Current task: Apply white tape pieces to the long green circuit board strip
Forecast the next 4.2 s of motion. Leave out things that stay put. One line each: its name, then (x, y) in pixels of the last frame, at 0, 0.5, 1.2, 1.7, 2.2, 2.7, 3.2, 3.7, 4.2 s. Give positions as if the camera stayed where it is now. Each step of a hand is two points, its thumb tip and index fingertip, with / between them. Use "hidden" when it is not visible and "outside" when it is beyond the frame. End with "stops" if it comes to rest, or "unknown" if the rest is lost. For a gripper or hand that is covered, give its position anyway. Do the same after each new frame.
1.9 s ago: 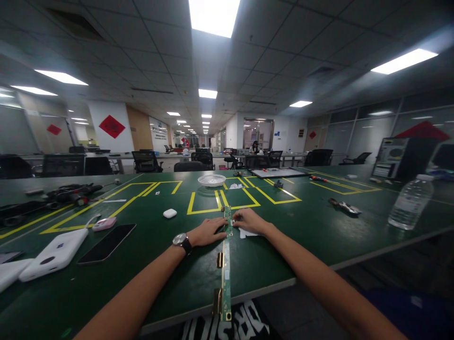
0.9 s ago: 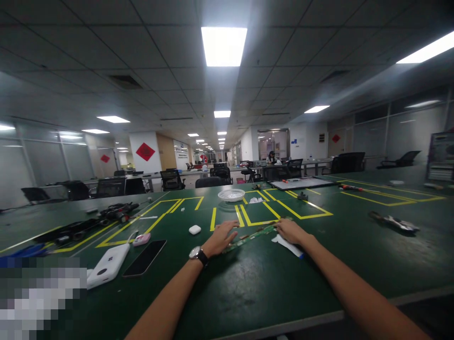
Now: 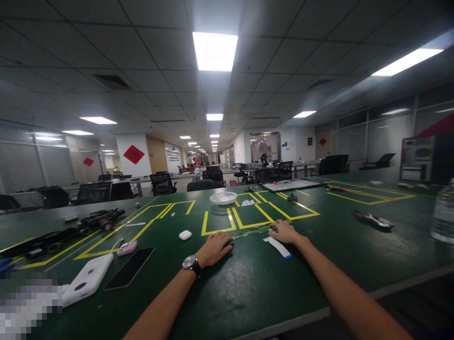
long green circuit board strip: (250, 232) (250, 232) (250, 232) (249, 232) (248, 232) (246, 236) (248, 278) (248, 283) (248, 285)
small white tape piece: hidden hidden hidden hidden (263, 240) (258, 244) (253, 247) (248, 251) (246, 248)
left hand: (232, 247)/(235, 241) (233, 248)/(236, 243) (232, 249)/(236, 243) (232, 249)/(235, 242) (232, 250)/(235, 242) (232, 241)/(235, 235) (237, 249)/(238, 238) (240, 258)/(239, 246) (241, 261)/(241, 248)
right hand: (268, 233)/(270, 227) (264, 237)/(269, 226) (264, 241)/(269, 226) (269, 229)/(271, 230) (260, 245)/(257, 248) (252, 234)/(253, 233) (251, 246)/(241, 242) (255, 254)/(247, 251) (250, 250)/(247, 249)

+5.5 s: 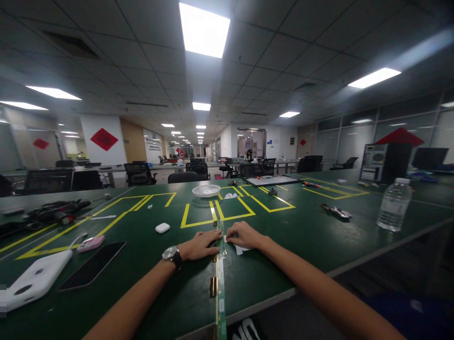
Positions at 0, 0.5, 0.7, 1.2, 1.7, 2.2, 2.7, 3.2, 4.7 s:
long green circuit board strip: (221, 272) (219, 271) (219, 270) (226, 225) (226, 225) (228, 224) (225, 225) (215, 240) (229, 272)
left hand: (220, 250)/(225, 236) (219, 241)/(224, 231) (213, 233)/(215, 226) (205, 227)/(208, 223) (209, 233)/(211, 229) (209, 232)/(211, 229) (210, 237)/(212, 231) (211, 230)/(214, 225) (221, 248)/(226, 240)
right hand: (229, 242)/(226, 241) (225, 234)/(223, 238) (226, 236)/(222, 241) (249, 220)/(251, 222) (245, 227)/(248, 218) (249, 224)/(251, 223) (238, 230)/(236, 230) (227, 233)/(224, 229) (232, 240)/(228, 240)

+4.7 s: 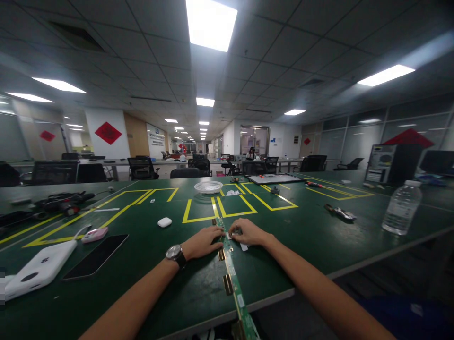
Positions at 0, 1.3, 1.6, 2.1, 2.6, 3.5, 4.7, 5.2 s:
long green circuit board strip: (231, 268) (228, 269) (228, 269) (226, 269) (225, 270) (231, 220) (225, 222) (223, 229)
left hand: (223, 244)/(228, 237) (223, 245)/(227, 235) (223, 245)/(228, 235) (223, 243)/(228, 235) (222, 237)/(227, 228) (209, 225)/(212, 222) stops
right hand: (234, 237)/(230, 236) (233, 237)/(230, 235) (233, 238)/(230, 235) (235, 236)/(230, 237) (235, 230)/(227, 230) (254, 218)/(257, 215) (242, 228)/(239, 230) (231, 222)/(231, 222)

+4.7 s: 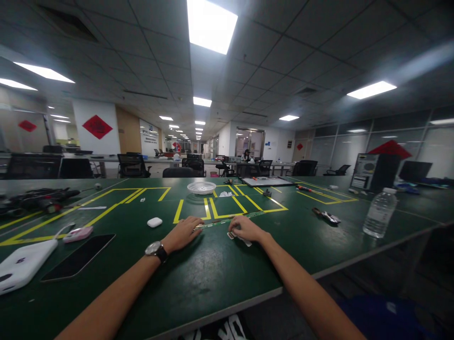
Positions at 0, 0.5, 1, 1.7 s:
long green circuit board strip: (216, 223) (214, 229) (203, 262) (213, 273)
small white tape piece: (231, 234) hidden hidden (221, 235)
left hand: (201, 229)/(205, 225) (202, 226)/(206, 222) (209, 238)/(214, 225) (215, 246)/(217, 235)
right hand: (233, 229)/(229, 231) (223, 223)/(222, 223) (232, 233)/(222, 228) (222, 237)/(219, 233)

